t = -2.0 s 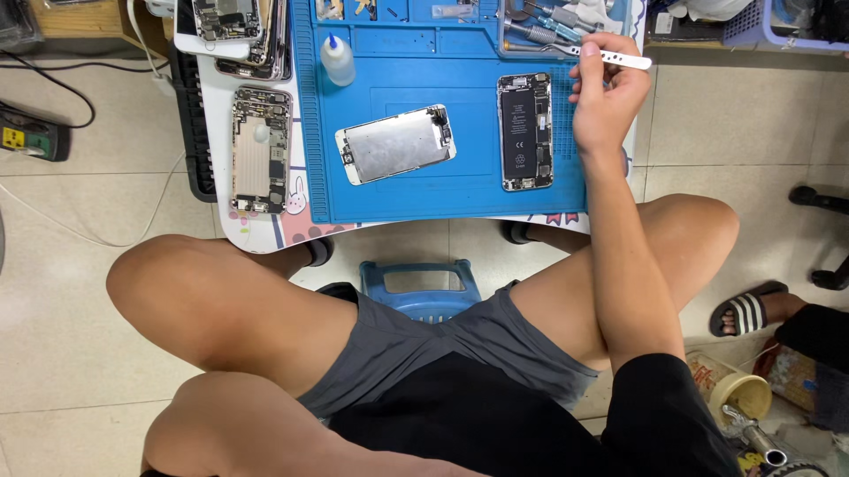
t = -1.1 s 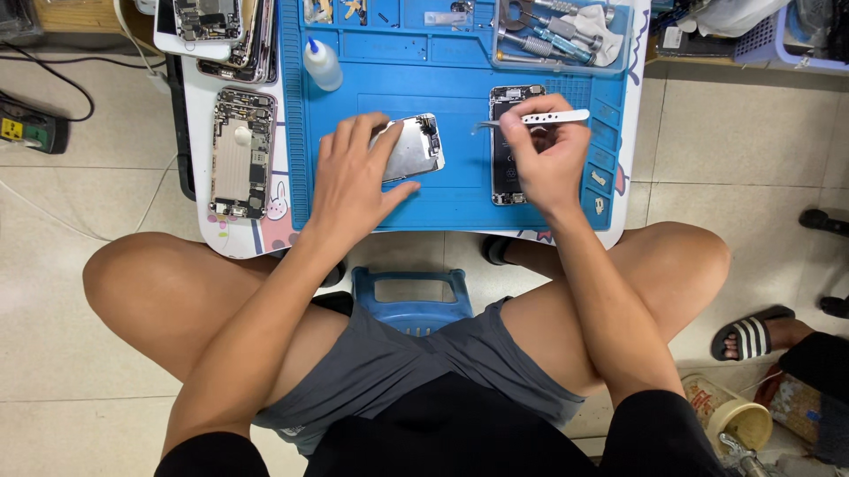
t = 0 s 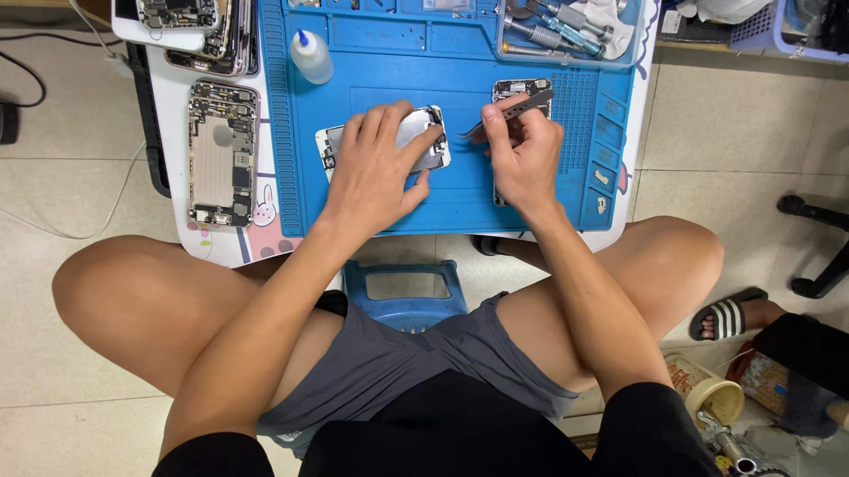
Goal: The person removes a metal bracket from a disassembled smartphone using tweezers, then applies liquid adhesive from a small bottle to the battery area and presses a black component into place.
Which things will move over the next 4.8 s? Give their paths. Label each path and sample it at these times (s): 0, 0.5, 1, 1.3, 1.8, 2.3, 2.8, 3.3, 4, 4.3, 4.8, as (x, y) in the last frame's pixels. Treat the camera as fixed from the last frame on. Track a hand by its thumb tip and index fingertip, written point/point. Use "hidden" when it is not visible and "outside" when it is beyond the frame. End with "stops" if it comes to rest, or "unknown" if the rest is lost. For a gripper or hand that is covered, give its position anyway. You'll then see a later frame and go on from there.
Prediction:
curved metal tweezers: (508, 114) (490, 127) (489, 126) (490, 125) (489, 125) (492, 125) (520, 111) (515, 112) (504, 118) (511, 114) (513, 111)
white phone screen assembly: (387, 143) (387, 143) (387, 143) (387, 143) (387, 144) (386, 146) (392, 149) (392, 149) (392, 149) (393, 150) (405, 147)
thin metal shield plate: (403, 142) (406, 143) (406, 145) (407, 146) (405, 147) (404, 150) (390, 152) (346, 154) (398, 154) (413, 155) (429, 151)
left hand: (422, 171)/(434, 133) (422, 172)/(433, 130) (422, 172)/(429, 128) (421, 171)/(428, 122) (427, 172)/(424, 109) (426, 177)/(428, 111) (413, 180)/(412, 101) (354, 189)/(355, 108) (420, 183)/(421, 115) (429, 177)/(444, 122) (444, 168)/(449, 114)
right hand: (490, 106)/(485, 119) (470, 122)/(467, 137) (469, 119)/(466, 136) (472, 118)/(468, 135) (469, 121)/(466, 138) (471, 119)/(470, 135) (506, 104)/(496, 112) (501, 105)/(491, 118) (489, 112)/(483, 126) (493, 109)/(484, 124) (496, 107)/(486, 121)

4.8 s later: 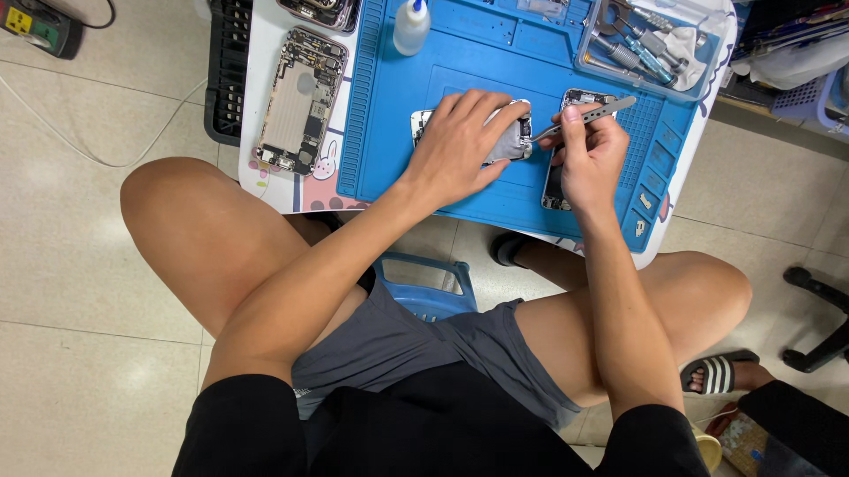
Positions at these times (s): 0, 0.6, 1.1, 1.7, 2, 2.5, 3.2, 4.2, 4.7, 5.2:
curved metal tweezers: (584, 118) (593, 117) (509, 120) (513, 117) (514, 128) (518, 132) (511, 136) (515, 141) (523, 131) (542, 123)
white phone screen assembly: (472, 133) (469, 136) (465, 137) (471, 142) (472, 144) (472, 148) (471, 150) (474, 151) (480, 147) (488, 146)
thin metal shield plate: (494, 140) (470, 137) (463, 138) (470, 142) (470, 145) (472, 150) (473, 151) (474, 152) (480, 146) (485, 127)
left hand: (503, 160)/(526, 107) (410, 176)/(402, 109) (422, 173)/(415, 112) (422, 175)/(418, 121) (421, 173)/(423, 124) (420, 173)/(420, 122) (419, 172)/(421, 122) (418, 170)/(422, 121) (428, 165)/(424, 126) (438, 123)/(434, 119)
right hand: (569, 110)/(554, 123) (581, 112)/(560, 125) (477, 168)/(484, 102) (490, 176)/(500, 108) (490, 179)/(507, 120) (486, 187)/(508, 121) (491, 182)/(509, 131) (494, 183)/(504, 137) (503, 175)/(510, 127) (517, 144)/(526, 136)

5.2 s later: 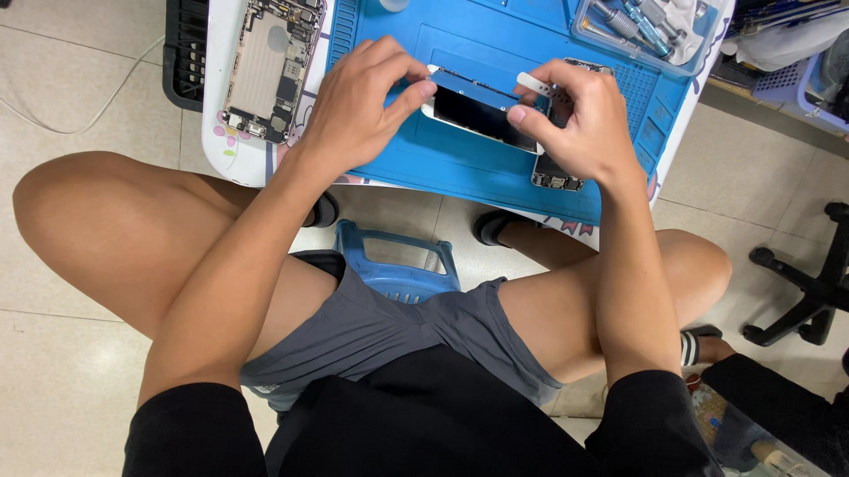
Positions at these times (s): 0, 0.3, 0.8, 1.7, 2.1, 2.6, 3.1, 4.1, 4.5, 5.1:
curved metal tweezers: (541, 90) (554, 79) (556, 78) (531, 101) (522, 107) (506, 119) (592, 128) (533, 134) (515, 120) (517, 125)
white phone screen assembly: (483, 114) (488, 105) (490, 104) (480, 103) (477, 102) (464, 90) (440, 116) (438, 97) stops
thin metal shield plate: (480, 93) (486, 94) (489, 96) (480, 103) (477, 104) (465, 95) (442, 113) (464, 106) (462, 110) (459, 110)
left hand: (430, 86)/(425, 82) (434, 73)/(426, 85) (437, 74)/(429, 77) (439, 109)/(438, 62) (437, 108)/(437, 50) (460, 89)/(449, 48) (465, 101)/(469, 52) (466, 130)/(492, 78) (468, 126)/(491, 87) (473, 131)/(489, 88)
right hand: (514, 112)/(524, 104) (525, 83)/(532, 96) (527, 83)/(533, 99) (492, 154)/(518, 82) (484, 156)/(511, 90) (459, 150)/(508, 92) (605, 95)/(539, 106) (545, 148)/(548, 138) (513, 124)/(516, 116) (513, 124)/(511, 116)

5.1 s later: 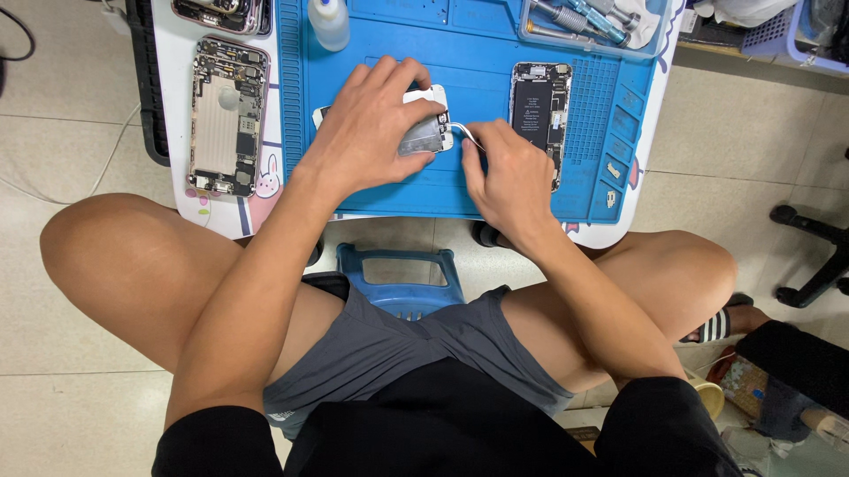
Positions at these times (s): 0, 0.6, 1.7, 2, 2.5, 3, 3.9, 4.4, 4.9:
curved metal tweezers: (475, 140) (469, 143) (471, 146) (468, 145) (479, 139) (474, 154) (471, 152) (461, 149) (455, 148)

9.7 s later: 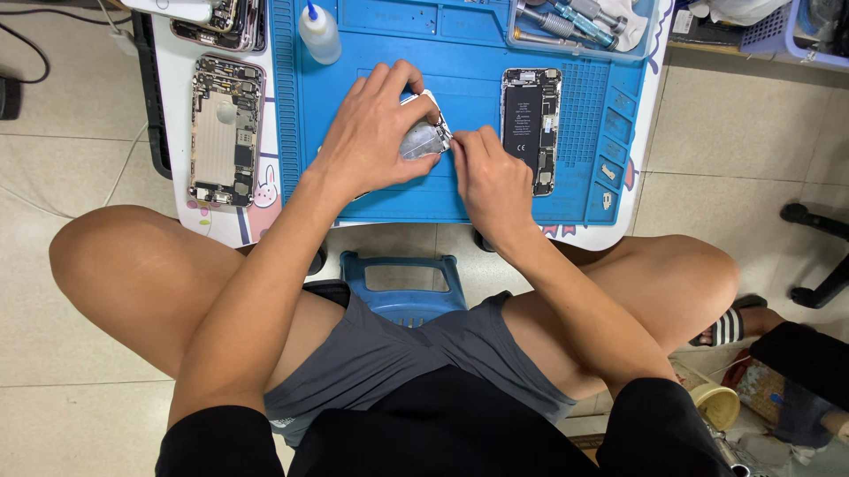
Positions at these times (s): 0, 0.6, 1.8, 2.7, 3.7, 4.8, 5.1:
curved metal tweezers: (455, 142) (469, 148) (468, 142) (453, 149) (468, 142) (493, 143) (493, 146)
white phone screen assembly: (387, 146) (388, 146) (384, 157) (381, 159) (385, 161) (412, 123) (411, 124)
thin metal shield plate: (417, 142) (414, 140) (414, 146) (409, 142) (387, 163) (413, 134) (410, 137)
left hand: (432, 155)/(429, 120) (434, 160)/(429, 116) (429, 162)/(415, 113) (427, 154)/(417, 116) (409, 109)/(418, 115) (435, 165)/(437, 84) (432, 153)/(437, 84)
right hand: (454, 144)/(458, 141) (458, 144)/(460, 140) (448, 146)/(453, 140) (436, 151)/(430, 148) (446, 140)/(444, 150) (457, 145)/(461, 133) (457, 147)/(459, 132)

